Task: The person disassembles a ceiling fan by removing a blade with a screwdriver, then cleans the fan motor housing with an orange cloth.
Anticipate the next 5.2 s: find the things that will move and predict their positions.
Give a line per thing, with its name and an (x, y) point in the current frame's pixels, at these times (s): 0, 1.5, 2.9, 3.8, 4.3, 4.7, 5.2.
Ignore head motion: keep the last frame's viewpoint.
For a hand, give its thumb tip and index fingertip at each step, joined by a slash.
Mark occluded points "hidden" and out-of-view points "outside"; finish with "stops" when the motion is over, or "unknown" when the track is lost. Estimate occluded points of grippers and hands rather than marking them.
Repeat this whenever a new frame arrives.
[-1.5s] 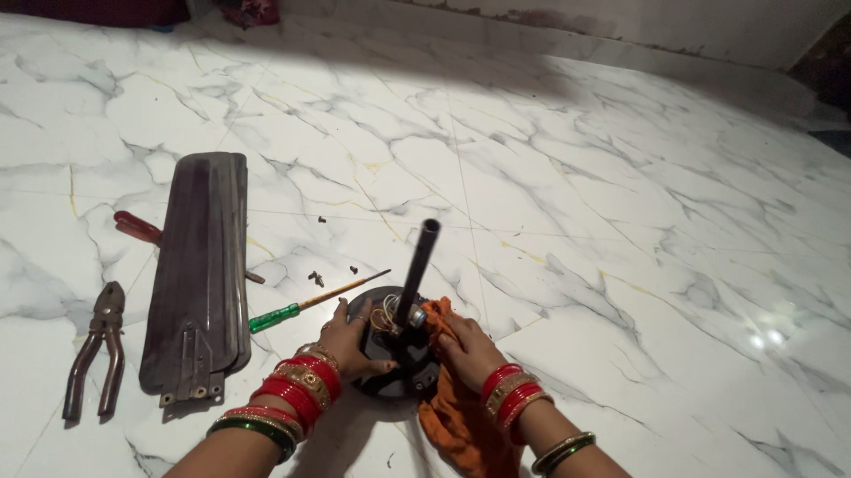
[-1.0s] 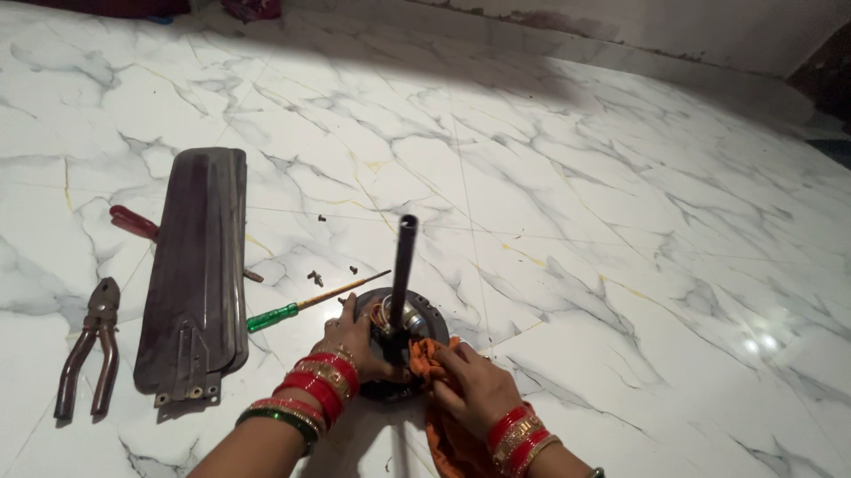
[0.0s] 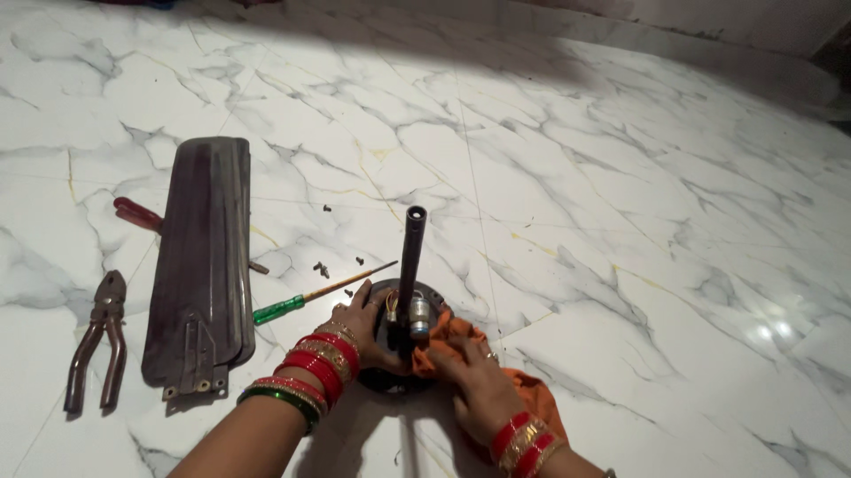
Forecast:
orange cloth: (499, 382) (469, 364) (512, 413) (359, 398) (362, 399) (367, 390) (350, 389)
left hand: (403, 379)/(389, 289) (410, 381)/(382, 291) (418, 378)/(358, 304) (318, 326)/(268, 323) (358, 361)/(340, 321) (360, 390)/(341, 351) (350, 336)/(348, 298)
right hand: (460, 389)/(434, 348) (443, 306)/(420, 285) (456, 410)/(435, 356) (426, 339)/(450, 297) (408, 372)/(431, 300) (392, 366)/(430, 298) (392, 356)/(417, 305)

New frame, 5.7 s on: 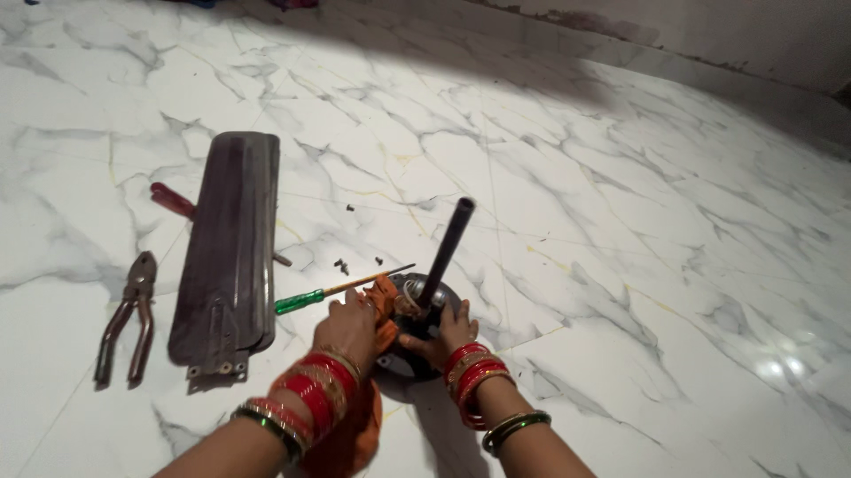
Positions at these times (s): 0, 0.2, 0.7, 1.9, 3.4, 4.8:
orange cloth: (362, 392) (345, 378) (360, 388) (424, 385) (440, 376) (409, 323)
left hand: (368, 346)/(357, 316) (358, 323)/(358, 292) (371, 353)/(357, 325) (437, 409)/(416, 341) (370, 323)/(360, 304) (389, 324)/(377, 289)
right hand: (400, 347)/(446, 299) (398, 352)/(436, 298) (400, 350)/(441, 296) (432, 346)/(450, 328) (436, 373)/(465, 316) (416, 265)/(424, 214)

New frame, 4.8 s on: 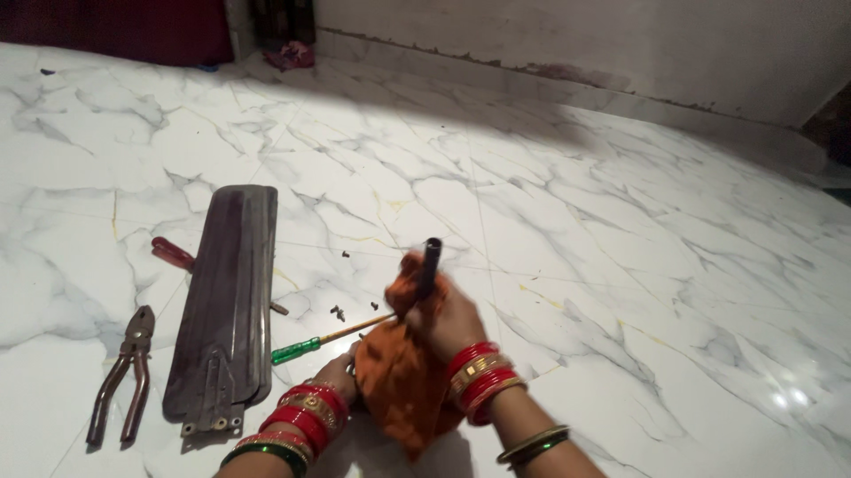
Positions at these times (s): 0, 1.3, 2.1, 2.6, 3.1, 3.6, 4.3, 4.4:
orange cloth: (403, 372) (501, 383) (470, 414) (505, 407) (491, 427) (470, 436) (432, 443) (431, 440)
left hand: (385, 372)/(373, 336) (393, 395)/(378, 334) (400, 410)/(393, 342) (430, 400)/(390, 334) (405, 411)/(389, 335) (383, 419)/(393, 333) (394, 424)/(375, 351) (388, 422)/(358, 349)
right hand: (408, 314)/(415, 264) (512, 329)/(541, 310) (459, 390)/(455, 351) (480, 395)/(465, 354) (462, 418)/(440, 378) (406, 406)/(407, 402) (435, 451)/(436, 404) (449, 439)/(443, 396)

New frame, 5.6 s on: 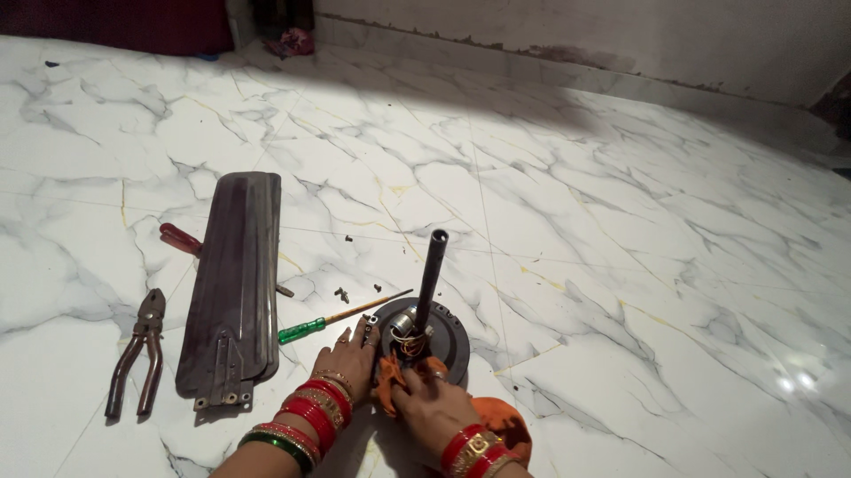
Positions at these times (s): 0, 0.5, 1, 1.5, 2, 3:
orange cloth: (452, 409) (522, 393) (465, 416) (478, 401) (467, 395) (454, 385)
left hand: (370, 386)/(373, 324) (392, 405)/(375, 323) (379, 381)/(366, 316) (452, 295)/(437, 289) (417, 289)/(414, 286) (433, 331)/(388, 311)
right hand: (408, 413)/(398, 391) (493, 376)/(487, 341) (467, 392)/(449, 358) (471, 395)/(441, 350) (471, 349)/(467, 340) (463, 343)/(459, 352)

